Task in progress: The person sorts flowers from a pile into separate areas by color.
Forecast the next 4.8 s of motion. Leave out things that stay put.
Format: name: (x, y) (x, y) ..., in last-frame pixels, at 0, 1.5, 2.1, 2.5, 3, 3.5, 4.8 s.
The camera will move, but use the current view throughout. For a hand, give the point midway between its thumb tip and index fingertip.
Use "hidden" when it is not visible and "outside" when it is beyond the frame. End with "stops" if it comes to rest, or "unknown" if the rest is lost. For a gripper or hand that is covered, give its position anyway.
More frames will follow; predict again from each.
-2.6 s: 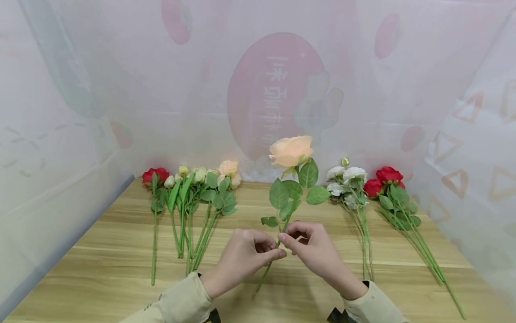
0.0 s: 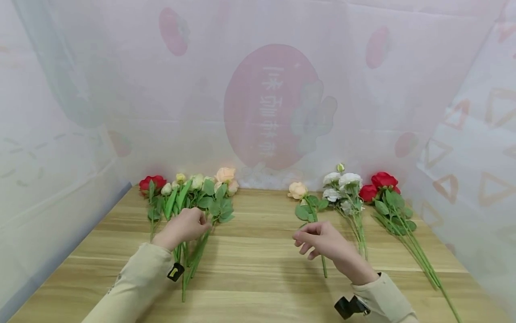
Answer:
peach rose with side bud: (216, 200) (212, 204) (228, 201) (251, 193) (278, 192) (287, 198) (311, 201)
left hand: (200, 228) (192, 235) (204, 235) (231, 237) (264, 249) (273, 262) (219, 258)
right hand: (287, 235) (287, 235) (286, 236) (283, 237) (271, 238) (269, 242) (307, 225)

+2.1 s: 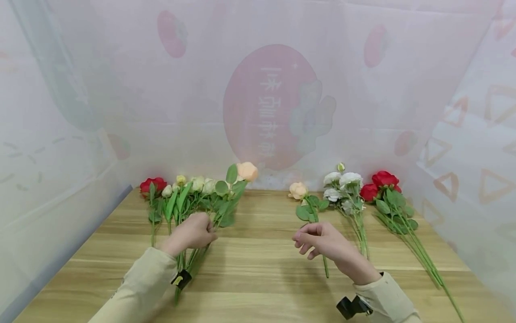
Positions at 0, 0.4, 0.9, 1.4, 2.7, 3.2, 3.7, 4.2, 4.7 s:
peach rose with side bud: (228, 202) (251, 193) (278, 192) (287, 199) (312, 201) (308, 211) stops
left hand: (205, 236) (231, 238) (265, 250) (275, 262) (220, 259) (220, 259) (211, 253) (199, 234) (200, 230)
right hand: (287, 236) (284, 237) (272, 239) (270, 243) (308, 225) (311, 227) (309, 226) (292, 234) (286, 236)

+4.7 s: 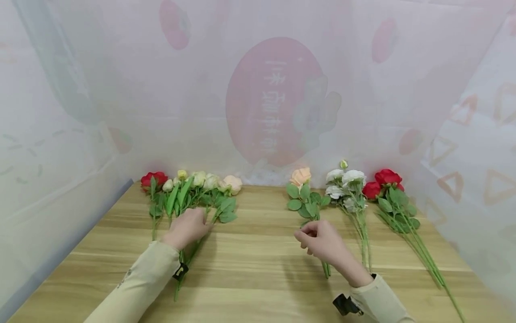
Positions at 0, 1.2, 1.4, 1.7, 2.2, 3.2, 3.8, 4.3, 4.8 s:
pale peach rose: (220, 209) (238, 189) (241, 185) (255, 190) (263, 197) (300, 192) (312, 200) stops
left hand: (201, 227) (226, 216) (234, 216) (251, 223) (262, 232) (242, 231) (236, 238) (236, 241) (221, 237)
right hand: (288, 234) (285, 236) (280, 238) (265, 246) (255, 258) (294, 230) (317, 230) (314, 233) (312, 226)

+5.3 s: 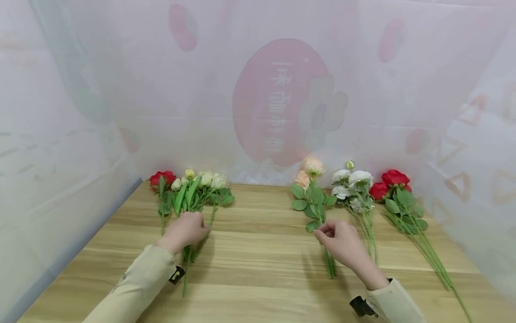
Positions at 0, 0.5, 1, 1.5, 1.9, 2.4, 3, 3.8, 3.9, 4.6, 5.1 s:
short-stemmed cream rose: (216, 204) (218, 205) (219, 208) (226, 200) (239, 189) (273, 193) (286, 205) stops
left hand: (198, 232) (200, 235) (202, 237) (210, 233) (230, 230) (260, 249) (270, 263) (237, 253) (237, 254) (224, 248) (199, 226)
right hand: (308, 232) (305, 233) (304, 235) (304, 235) (300, 235) (283, 243) (271, 242) (278, 220) (277, 220) (294, 215) (304, 232)

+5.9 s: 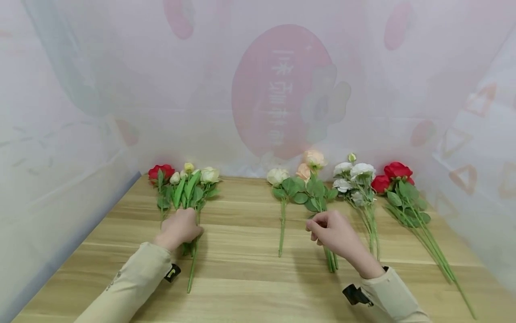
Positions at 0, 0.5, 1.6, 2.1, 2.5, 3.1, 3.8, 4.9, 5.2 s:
long-stemmed cream rose: (200, 204) (206, 204) (252, 201) (274, 217) (278, 216) (282, 208) (270, 212) stops
left hand: (191, 230) (195, 229) (245, 233) (264, 257) (268, 265) (247, 262) (241, 263) (184, 223) (180, 224)
right hand: (299, 227) (298, 230) (282, 225) (266, 237) (265, 240) (278, 216) (267, 212) (285, 227) (292, 228)

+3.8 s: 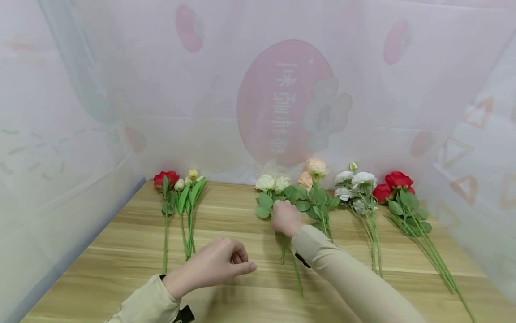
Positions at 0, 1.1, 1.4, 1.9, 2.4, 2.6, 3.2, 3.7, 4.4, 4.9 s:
yellow tulip: (192, 199) (192, 199) (192, 199) (194, 198) (194, 198) (194, 198) (207, 197) (252, 202) (281, 215) (249, 215)
left hand: (245, 267) (189, 228) (185, 229) (185, 230) (182, 230) (182, 230) (193, 225) (237, 242) (260, 267) (220, 276)
right hand: (270, 218) (288, 233) (295, 233) (295, 234) (294, 235) (294, 235) (293, 236) (280, 237) (261, 244) (243, 237)

